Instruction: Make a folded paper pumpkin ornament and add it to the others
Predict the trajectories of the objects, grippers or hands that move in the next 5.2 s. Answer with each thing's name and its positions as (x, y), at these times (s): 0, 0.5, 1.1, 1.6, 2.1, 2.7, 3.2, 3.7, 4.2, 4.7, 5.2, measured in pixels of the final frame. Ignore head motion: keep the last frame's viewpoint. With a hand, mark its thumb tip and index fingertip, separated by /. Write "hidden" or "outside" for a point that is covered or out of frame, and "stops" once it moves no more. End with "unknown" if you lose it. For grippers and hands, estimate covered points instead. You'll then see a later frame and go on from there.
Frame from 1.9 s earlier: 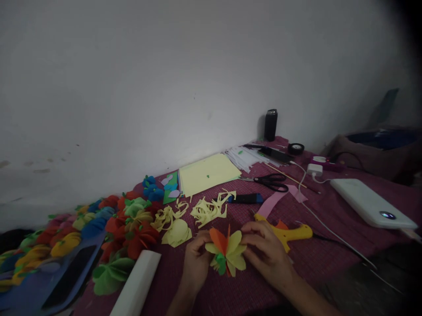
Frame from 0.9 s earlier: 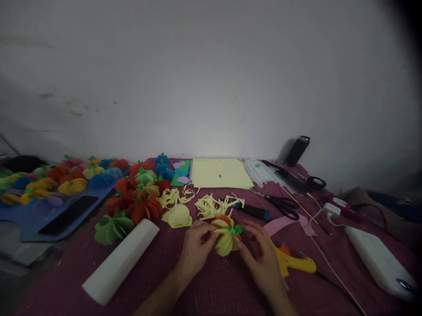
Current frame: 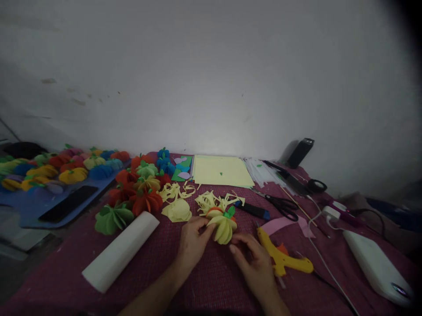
yellow and orange paper pumpkin: (222, 225) (229, 232) (236, 232) (233, 237) (234, 237) (234, 238) (236, 237) (235, 242) (232, 244) (228, 244) (232, 239)
left hand: (213, 223)/(212, 233) (220, 228)/(220, 236) (212, 227)/(215, 226) (213, 233)/(218, 217) (216, 240)/(224, 221) (213, 242)/(224, 223) (220, 239)/(223, 234) (212, 235)/(224, 236) (218, 230)/(223, 233) (216, 226)/(219, 232) (220, 230)/(221, 234)
right hand: (234, 245)/(233, 240) (237, 240)/(232, 234) (247, 240)/(242, 233) (245, 241)/(240, 236) (248, 244)/(242, 240) (250, 244)/(244, 239) (247, 240)/(243, 235) (248, 238)/(246, 231) (247, 241)/(244, 245) (246, 247)/(236, 241) (246, 242)/(239, 243)

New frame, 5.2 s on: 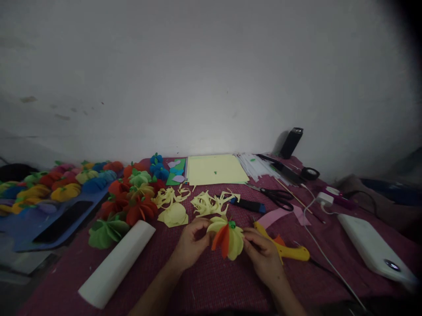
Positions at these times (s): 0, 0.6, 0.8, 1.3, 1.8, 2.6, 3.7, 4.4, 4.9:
yellow and orange paper pumpkin: (226, 238) (220, 239) (218, 236) (224, 228) (225, 225) (226, 224) (227, 225) (225, 225) (221, 229)
left hand: (214, 230)/(216, 234) (214, 230)/(209, 225) (211, 226)/(203, 224) (211, 228)/(207, 221) (212, 240)/(223, 239) (216, 233)/(219, 232) (214, 232)/(217, 228) (211, 230)/(217, 233) (210, 228)/(215, 228)
right hand: (241, 239)/(235, 240) (233, 246)/(228, 249) (230, 245)/(224, 246) (235, 238)/(230, 240) (236, 236)/(231, 237) (236, 235)/(234, 242) (238, 233)/(235, 241) (234, 237)/(232, 243) (232, 243)/(229, 249)

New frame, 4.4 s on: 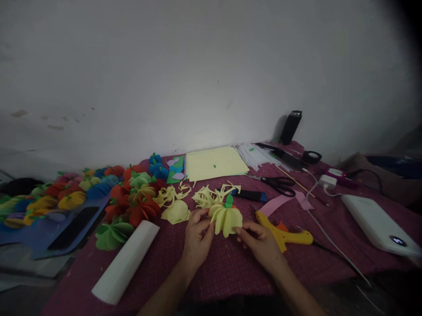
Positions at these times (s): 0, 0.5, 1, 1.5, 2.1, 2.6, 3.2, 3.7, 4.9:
yellow and orange paper pumpkin: (226, 218) (222, 222) (223, 220) (224, 217) (221, 222) (215, 227) (215, 226) (219, 233) (223, 224)
left hand: (212, 224)/(219, 226) (211, 222)/(216, 222) (206, 222)/(208, 220) (216, 230)/(223, 223) (211, 225)/(215, 223) (211, 223)/(208, 225) (214, 221)/(208, 223) (212, 228)/(211, 229) (212, 221)/(208, 222)
right hand: (236, 228)/(234, 234) (234, 234)/(232, 240) (234, 232)/(233, 238) (235, 231)/(232, 235) (228, 245)/(222, 236) (229, 253)/(234, 262) (231, 241)/(229, 232) (231, 248)/(226, 245) (228, 245)/(230, 226)

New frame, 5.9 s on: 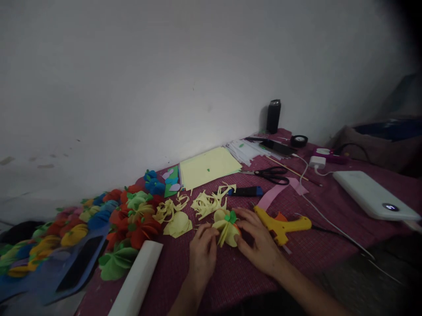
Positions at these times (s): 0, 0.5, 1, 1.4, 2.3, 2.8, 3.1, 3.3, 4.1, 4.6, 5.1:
left hand: (211, 235)/(220, 236) (214, 235)/(220, 236) (215, 233)/(221, 233) (226, 240)/(224, 235) (218, 235)/(222, 231) (213, 234)/(216, 234) (211, 234)/(216, 229) (208, 233)/(213, 231) (207, 231)/(202, 228) (212, 244)/(210, 239) (221, 248)/(218, 246)
right hand: (237, 236)/(232, 228) (236, 234)/(232, 236) (237, 232)/(233, 234) (234, 238)/(232, 231) (232, 240)/(229, 235) (230, 246)/(229, 242) (228, 252)/(228, 242) (229, 250)/(230, 243) (231, 256)/(226, 248) (239, 244)/(234, 245) (240, 228)/(236, 222)

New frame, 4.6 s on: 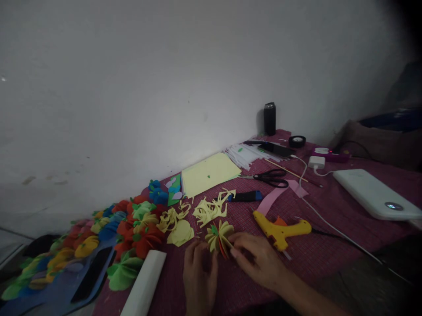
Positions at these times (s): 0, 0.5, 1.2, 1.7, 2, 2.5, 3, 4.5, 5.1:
yellow and orange paper pumpkin: (220, 238) (220, 238) (216, 246) (210, 247) (210, 248) (211, 251) (213, 253) stops
left hand: (212, 252)/(209, 247) (220, 256)/(218, 253) (205, 251)/(207, 250) (200, 247)/(201, 250) (201, 246)/(202, 249) (201, 249)/(203, 251) (202, 252)/(204, 253) (206, 260)/(205, 242) (210, 255)/(208, 247)
right hand: (236, 251)/(232, 252) (238, 234)/(234, 229) (231, 255)/(226, 257) (230, 263)/(227, 267) (233, 250)/(226, 251) (228, 255)/(222, 261) (231, 258)/(224, 254) (226, 258)/(215, 257) (225, 257)/(217, 257)

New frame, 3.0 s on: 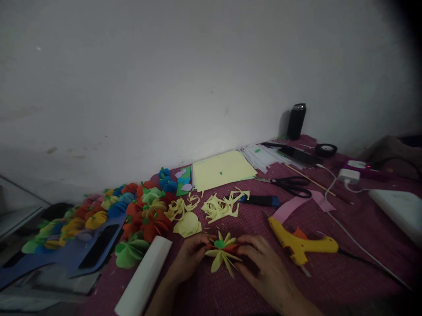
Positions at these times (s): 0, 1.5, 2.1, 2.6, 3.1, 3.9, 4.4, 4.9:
left hand: (211, 248)/(213, 249) (217, 258)/(218, 240) (220, 254)/(219, 245) (221, 250)/(222, 236) (222, 252)/(226, 234) (222, 249)/(230, 239) (222, 246)/(227, 236) (213, 248)/(211, 232)
right hand: (241, 261)/(235, 255) (236, 259)/(225, 256) (235, 258)/(227, 257) (235, 257)/(227, 256) (234, 257)/(227, 256) (235, 256)/(228, 258) stops

